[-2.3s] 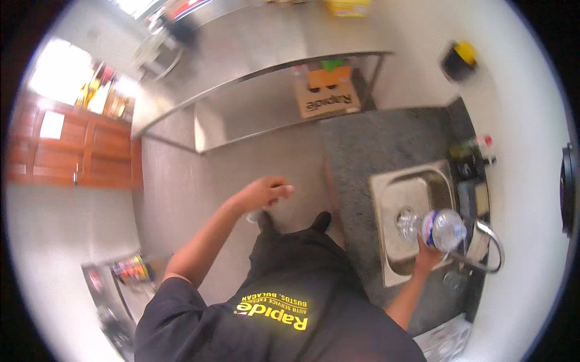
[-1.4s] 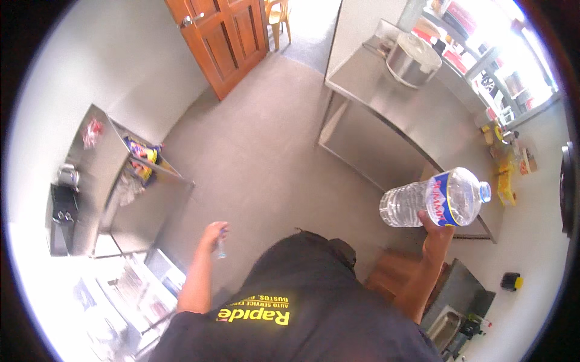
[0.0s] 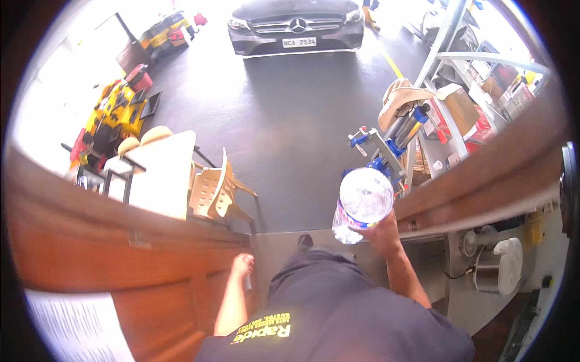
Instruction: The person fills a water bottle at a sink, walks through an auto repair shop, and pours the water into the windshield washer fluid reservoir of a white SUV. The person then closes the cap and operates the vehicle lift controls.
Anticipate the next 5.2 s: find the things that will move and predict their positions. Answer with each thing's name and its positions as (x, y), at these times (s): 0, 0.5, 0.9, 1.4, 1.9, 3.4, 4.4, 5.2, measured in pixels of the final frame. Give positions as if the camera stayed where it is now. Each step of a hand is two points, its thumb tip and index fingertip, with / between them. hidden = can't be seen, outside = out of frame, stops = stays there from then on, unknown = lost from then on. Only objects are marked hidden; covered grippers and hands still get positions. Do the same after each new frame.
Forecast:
clear plastic water bottle: (362, 203) (354, 83) (361, 61) (380, 34) (400, 32) (502, 89) (528, 109) (535, 117)
small blue and white tube: (247, 281) (251, 124) (258, 62) (320, 43) (360, 36) (475, 79) hidden hidden
left hand: (247, 259)/(250, 261) (244, 179)/(243, 182) (267, 52)/(268, 53) (303, 69)/(303, 70) (368, 37)/(369, 38) (482, 85)/(481, 87) (490, 99)/(489, 99) (509, 108)/(508, 109)
right hand: (349, 230)/(371, 192) (337, 88)/(360, 82) (350, 61)/(370, 61) (373, 34)/(386, 35) (394, 30)/(404, 33) (498, 85)/(504, 91) (526, 107)/(529, 110) (534, 115)/(537, 118)

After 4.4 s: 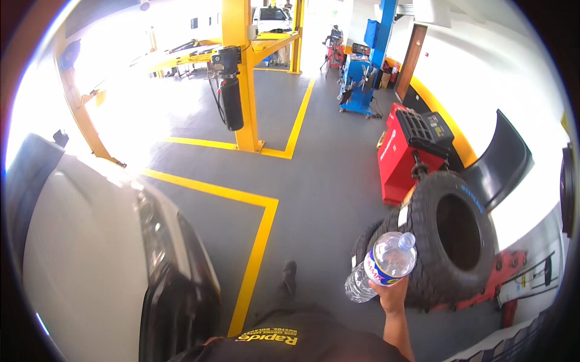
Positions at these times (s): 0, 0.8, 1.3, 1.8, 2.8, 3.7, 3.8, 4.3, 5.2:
clear plastic water bottle: (382, 266) (359, 101) (348, 75) (339, 59) (331, 43) (320, 36) (317, 34) (314, 35) (291, 34)
small blue and white tube: hidden hidden (281, 125) hidden hidden (309, 48) (305, 47) (301, 41) (278, 40)
left hand: (228, 339)/(227, 340) (274, 177)/(273, 181) (285, 122)/(285, 123) (290, 101)/(291, 103) (294, 72)/(295, 74) (313, 47)/(313, 48) (308, 47)/(309, 48) (305, 42)/(304, 42) (278, 39)/(279, 40)
right hand: (369, 284)/(389, 255) (355, 103)/(364, 98) (346, 76)/(351, 73) (337, 60)/(341, 58) (330, 43)/(333, 43) (318, 37)/(321, 36) (316, 35)/(318, 34) (313, 35)/(316, 35) (292, 34)/(291, 33)

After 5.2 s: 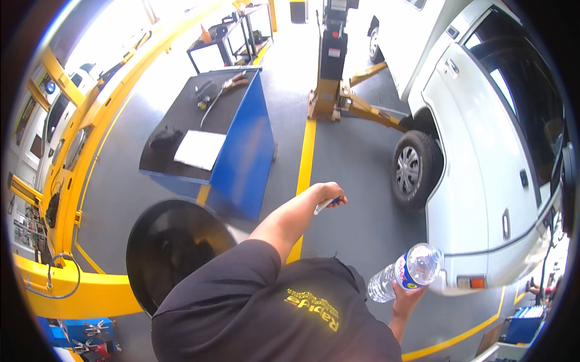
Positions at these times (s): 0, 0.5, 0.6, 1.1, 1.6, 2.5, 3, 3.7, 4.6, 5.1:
clear plastic water bottle: (406, 273) (432, 185) (436, 176) (414, 137) (361, 96) (264, 90) (240, 76) (328, 76) (457, 203) (459, 228)
small blue and white tube: (324, 205) (401, 110) (413, 100) (442, 84) (432, 76) hidden hidden (389, 130) (479, 242) (477, 242)
white vehicle door: (480, 140) (480, 140) (480, 140) (480, 140) (476, 107) (409, 96) (360, 150) (478, 205) stops
left hand: (343, 200)/(345, 204) (418, 99)/(418, 103) (429, 91)/(429, 95) (454, 72)/(456, 80) (445, 68)/(443, 68) (284, 74)/(281, 81) (262, 106)/(264, 108) (379, 141)/(378, 142) (476, 243)/(477, 250) (476, 257)/(474, 262)
right hand: (394, 285)/(424, 271) (423, 189)/(447, 184) (427, 179)/(449, 177) (404, 130)/(428, 148) (355, 88)/(363, 103) (275, 82)/(257, 94) (250, 67)/(230, 78) (329, 64)/(321, 81) (454, 191)/(453, 210) (459, 220)/(453, 238)

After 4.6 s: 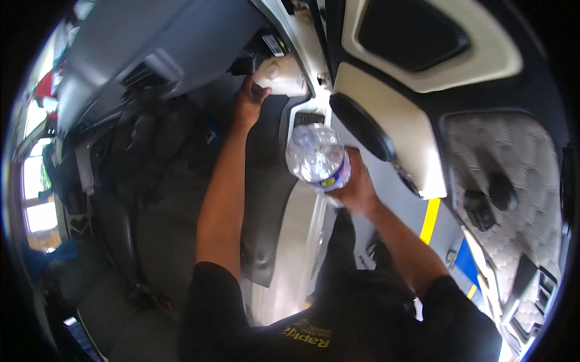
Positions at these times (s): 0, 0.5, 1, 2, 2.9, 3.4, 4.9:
clear plastic water bottle: (320, 161) (294, 124) (281, 128) (271, 129) stops
small blue and white tube: (256, 91) (251, 97) (247, 102) stops
left hand: (268, 88)/(262, 78) (261, 72)/(258, 71) (258, 80)/(257, 78) (255, 82)/(254, 81) (257, 73)/(256, 84) (254, 80)/(260, 71) (257, 71)/(255, 84)
right hand: (321, 187)/(339, 149) (294, 138)/(310, 112) (277, 133)/(298, 118) (264, 128)/(266, 122) stops

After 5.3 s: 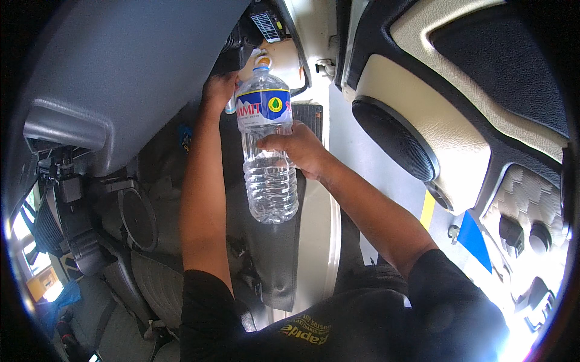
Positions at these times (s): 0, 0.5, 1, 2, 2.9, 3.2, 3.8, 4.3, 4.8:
left hand: (236, 74)/(238, 64) (239, 68)/(237, 79) (236, 67)/(236, 77) (236, 63)/(236, 76) (240, 66)/(236, 77) (241, 65)/(236, 79) (241, 68)/(237, 74) stops

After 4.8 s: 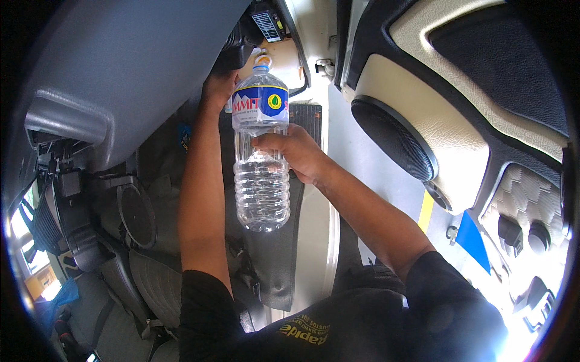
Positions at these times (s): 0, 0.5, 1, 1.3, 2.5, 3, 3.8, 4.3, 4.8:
left hand: (241, 66)/(236, 73) (238, 76)/(240, 66) (237, 75)/(244, 63) (234, 77)/(243, 62) (240, 79)/(239, 61) stops

